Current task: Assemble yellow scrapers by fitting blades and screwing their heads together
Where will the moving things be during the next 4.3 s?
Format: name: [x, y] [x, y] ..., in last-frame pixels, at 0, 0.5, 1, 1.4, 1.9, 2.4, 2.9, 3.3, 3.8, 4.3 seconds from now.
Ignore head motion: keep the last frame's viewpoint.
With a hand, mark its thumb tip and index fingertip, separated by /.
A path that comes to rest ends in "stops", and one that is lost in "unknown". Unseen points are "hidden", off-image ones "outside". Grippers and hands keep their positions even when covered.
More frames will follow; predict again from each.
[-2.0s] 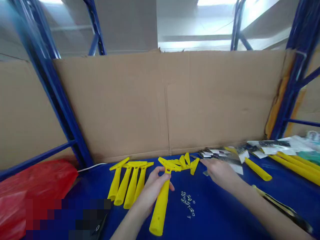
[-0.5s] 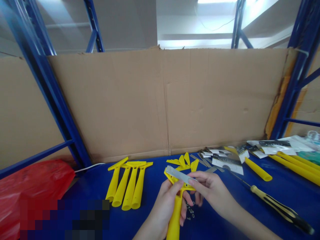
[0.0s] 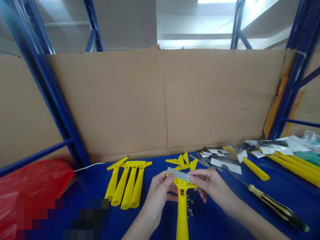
yellow scraper handle: [182, 207] [185, 207] [186, 201] [175, 192] [174, 195] [181, 198] stops
metal scraper blade: [179, 175] [177, 172] [179, 167] [165, 156] [167, 163] [175, 170] hidden hidden hidden hidden
yellow scraper clamp plate: hidden hidden hidden hidden hidden [185, 163] [175, 171] [174, 173] [176, 174] [178, 174]
left hand: [177, 171]/[180, 176] [173, 172]/[175, 172] [171, 167]/[173, 167] [158, 162]/[160, 162] [158, 165]/[161, 166] [167, 169]/[170, 171] [169, 169]/[172, 172] [171, 170]/[174, 174] [166, 169]/[172, 173] [172, 173]/[171, 167]
right hand: [186, 175]/[184, 173] [187, 172]/[187, 174] [185, 165]/[186, 161] [193, 156]/[188, 159] [181, 164]/[177, 163] [190, 167]/[187, 164] [182, 173]/[178, 173] [178, 175]/[174, 171] [179, 176]/[175, 171] [180, 174]/[179, 167]

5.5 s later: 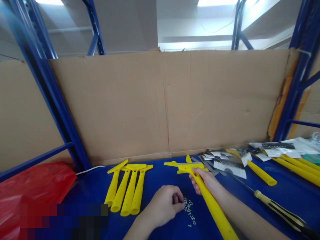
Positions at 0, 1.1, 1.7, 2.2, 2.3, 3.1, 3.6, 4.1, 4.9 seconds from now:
yellow scraper handle: [209, 198] [198, 197] [194, 201] [192, 202] [193, 203] [198, 166] [166, 160] stops
metal scraper blade: [190, 163] [182, 162] [179, 168] [175, 171] [175, 171] [176, 173] [177, 174] [178, 176] [179, 177]
yellow scraper clamp plate: [190, 167] [183, 166] [181, 172] [178, 175] [178, 175] hidden hidden hidden hidden
left hand: [183, 203]/[184, 203] [178, 196]/[184, 203] [173, 175]/[164, 174] [171, 178]/[165, 172] [171, 179]/[165, 172] [173, 177]/[179, 175] [169, 177]/[170, 178] [170, 178]/[172, 179] [170, 179]/[172, 180]
right hand: [191, 167]/[190, 175] [184, 168]/[182, 173] [180, 174]/[180, 182] [176, 177]/[177, 186] [176, 176]/[177, 186] [187, 164]/[183, 178] [210, 160]/[210, 165] [191, 196]/[187, 196] [195, 207]/[187, 211]

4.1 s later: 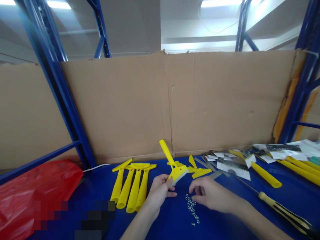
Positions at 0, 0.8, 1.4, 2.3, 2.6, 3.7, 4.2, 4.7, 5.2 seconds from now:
black and cream screwdriver: [281, 209] [281, 209] [281, 209] [281, 209] [281, 209] hidden [243, 176] [203, 185] [200, 183]
left hand: [173, 177]/[175, 179] [173, 179]/[175, 180] [175, 182]/[176, 179] [182, 182]/[178, 183] [182, 182]/[179, 182] [177, 181]/[177, 181] [171, 177]/[173, 176] [172, 175]/[172, 173] [172, 175]/[172, 173]
right hand: [194, 196]/[190, 196] [198, 207]/[190, 210] [200, 204]/[194, 208] [177, 177]/[173, 181] [178, 180]/[175, 187] unknown

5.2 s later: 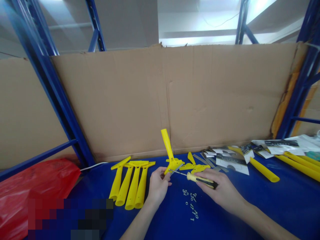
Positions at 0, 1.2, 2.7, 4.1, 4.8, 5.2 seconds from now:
black and cream screwdriver: [199, 179] [194, 173] [196, 175] [194, 180] [194, 177] [194, 177]
right hand: [198, 180]/[191, 177] [200, 168]/[197, 159] [201, 169]/[199, 167] [202, 174]/[197, 173] [200, 175]/[198, 164] [200, 176]/[197, 172]

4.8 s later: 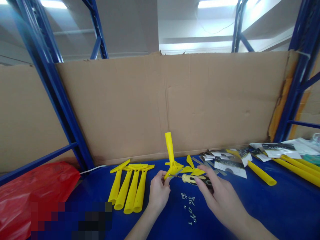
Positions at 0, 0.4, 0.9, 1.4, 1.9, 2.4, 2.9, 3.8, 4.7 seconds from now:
right hand: [198, 178]/[196, 167] [199, 179]/[196, 175] [201, 177]/[199, 182] [199, 178]/[196, 174] [201, 178]/[196, 177] [203, 177]/[199, 175] [202, 172]/[200, 172] [204, 173]/[201, 171] [205, 176]/[201, 169]

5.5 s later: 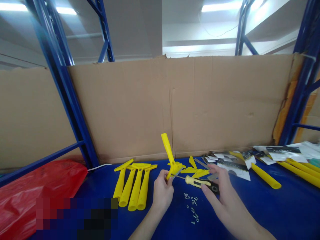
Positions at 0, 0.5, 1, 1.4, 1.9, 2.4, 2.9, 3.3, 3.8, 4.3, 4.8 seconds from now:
metal scraper blade: [177, 173] [179, 173] [180, 173] [181, 174] [177, 174] [178, 174] [177, 173] [177, 173] [178, 173] [179, 172] [170, 173]
black and cream screwdriver: [197, 183] [199, 182] [199, 181] [200, 180] [198, 180] [198, 180] [197, 181] [198, 181] [199, 183] [200, 184] [221, 178]
left hand: [174, 175]/[173, 177] [174, 176]/[173, 177] [175, 177]/[175, 178] [174, 178]/[175, 178] [172, 177]/[173, 178] [173, 177]/[173, 178] [172, 176]/[172, 176] [173, 176]/[173, 177] [172, 177]/[173, 177] [172, 177]/[173, 176] [164, 165]/[163, 167]

